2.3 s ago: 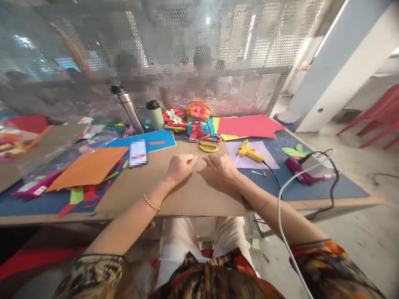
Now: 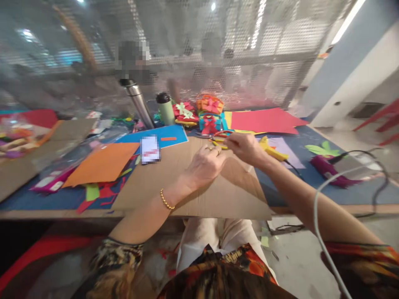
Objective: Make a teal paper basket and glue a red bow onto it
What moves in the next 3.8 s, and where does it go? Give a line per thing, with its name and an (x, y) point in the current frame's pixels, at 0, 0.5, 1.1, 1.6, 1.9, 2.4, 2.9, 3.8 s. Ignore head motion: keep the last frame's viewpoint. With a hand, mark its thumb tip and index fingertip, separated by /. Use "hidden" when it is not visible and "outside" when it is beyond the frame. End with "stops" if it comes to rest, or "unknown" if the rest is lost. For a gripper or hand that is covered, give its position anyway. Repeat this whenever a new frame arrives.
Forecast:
large orange paper sheet: (103, 164) (102, 164) (100, 158) (105, 133) (174, 152) (199, 170) (199, 175) (203, 181)
left hand: (224, 161)/(220, 164) (117, 183)/(101, 166) (90, 160)/(90, 167) (95, 142)/(103, 142) (181, 170)/(190, 164) (214, 191)/(219, 187) (198, 199)/(204, 187) (177, 190)/(179, 193)
right hand: (222, 142)/(226, 150) (226, 148)/(231, 155) (217, 160)/(220, 166) (216, 161)/(223, 168) (225, 149)/(229, 156) (230, 162)/(225, 168) (231, 192)/(224, 192) (240, 195)/(238, 200)

